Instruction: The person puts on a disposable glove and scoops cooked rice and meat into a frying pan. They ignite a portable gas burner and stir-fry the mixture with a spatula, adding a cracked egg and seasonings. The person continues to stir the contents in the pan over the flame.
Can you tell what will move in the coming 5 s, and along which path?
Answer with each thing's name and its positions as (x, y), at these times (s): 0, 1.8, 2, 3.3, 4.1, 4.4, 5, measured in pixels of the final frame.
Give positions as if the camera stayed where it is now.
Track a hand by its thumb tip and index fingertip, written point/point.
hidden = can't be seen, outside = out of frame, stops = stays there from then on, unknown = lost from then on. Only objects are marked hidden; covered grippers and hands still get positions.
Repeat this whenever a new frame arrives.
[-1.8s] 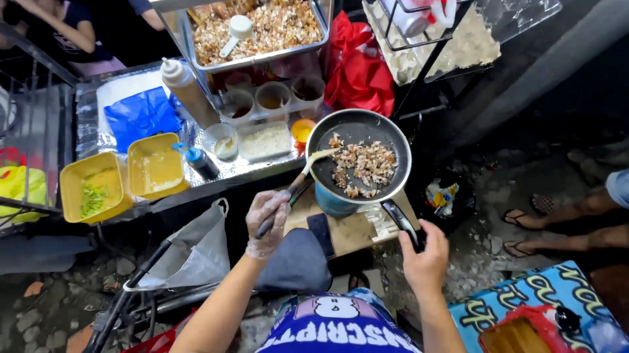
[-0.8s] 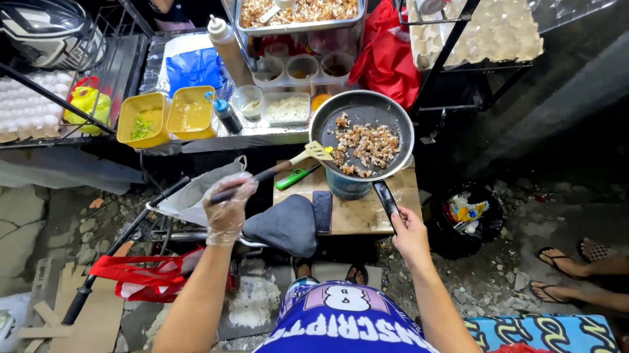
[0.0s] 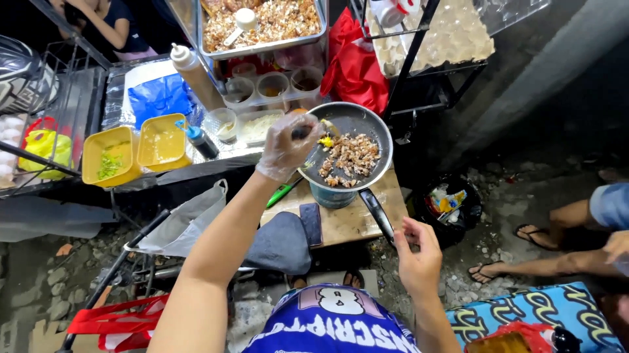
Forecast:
cream slotted spatula with dark handle: (316, 128) (334, 151) (336, 160) (346, 129) (339, 164) (355, 163) (307, 149)
left hand: (319, 125)/(317, 129) (334, 153)/(334, 158) (331, 166)/(327, 160) (352, 134)/(353, 137) (336, 167)/(337, 171) (354, 161)/(357, 167) (309, 151)/(309, 155)

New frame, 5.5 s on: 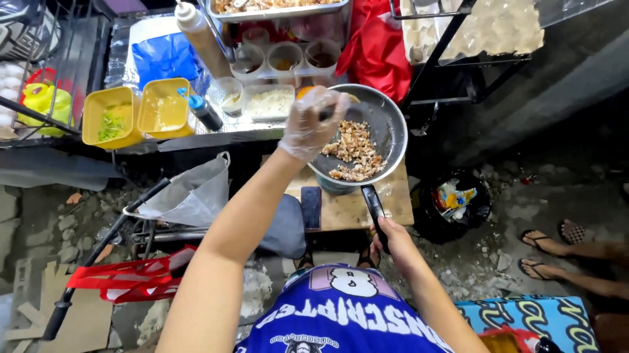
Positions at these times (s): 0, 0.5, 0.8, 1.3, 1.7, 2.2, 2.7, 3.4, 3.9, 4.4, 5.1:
cream slotted spatula with dark handle: (336, 106) (360, 111) (341, 173) (311, 148) (335, 156) (291, 146) (345, 129) (328, 126) (359, 158) (345, 174) (345, 132)
frying pan with black handle: (355, 135) (367, 133) (371, 130) (362, 136) (371, 131) (382, 129) (378, 125) (370, 119) (387, 123) (376, 124) (366, 127)
left hand: (344, 104)/(339, 111) (368, 117)/(363, 127) (349, 185)/(340, 194) (329, 153)/(325, 163) (336, 161)/(333, 159) (269, 138)/(272, 138) (335, 134)/(335, 134) (329, 129)/(323, 134) (357, 167)/(354, 169) (352, 176)/(347, 181) (353, 132)/(349, 141)

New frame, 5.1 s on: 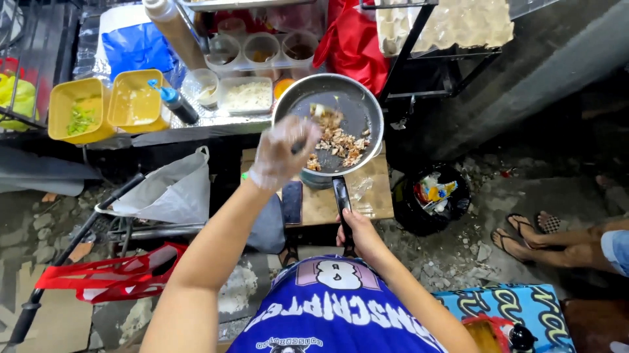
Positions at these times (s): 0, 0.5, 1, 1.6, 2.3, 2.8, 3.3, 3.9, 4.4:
cream slotted spatula with dark handle: (310, 129) (296, 167) (292, 151) (318, 133) (306, 164) (289, 134) (324, 114) (315, 166) (271, 167)
left hand: (318, 130)/(313, 139) (299, 173)/(294, 187) (293, 154)/(286, 169) (318, 139)/(314, 143) (311, 169)/(308, 178) (290, 134)/(289, 140) (328, 113)/(329, 122) (318, 179)/(315, 186) (275, 166)/(277, 164)
right hand: (345, 208)/(336, 219) (346, 209)/(337, 220) (346, 209)/(337, 220) (336, 213)/(329, 221) (343, 214)/(332, 222) (346, 211)/(336, 220) (343, 212)/(333, 223) (344, 211)/(334, 222) (378, 196)/(376, 195)

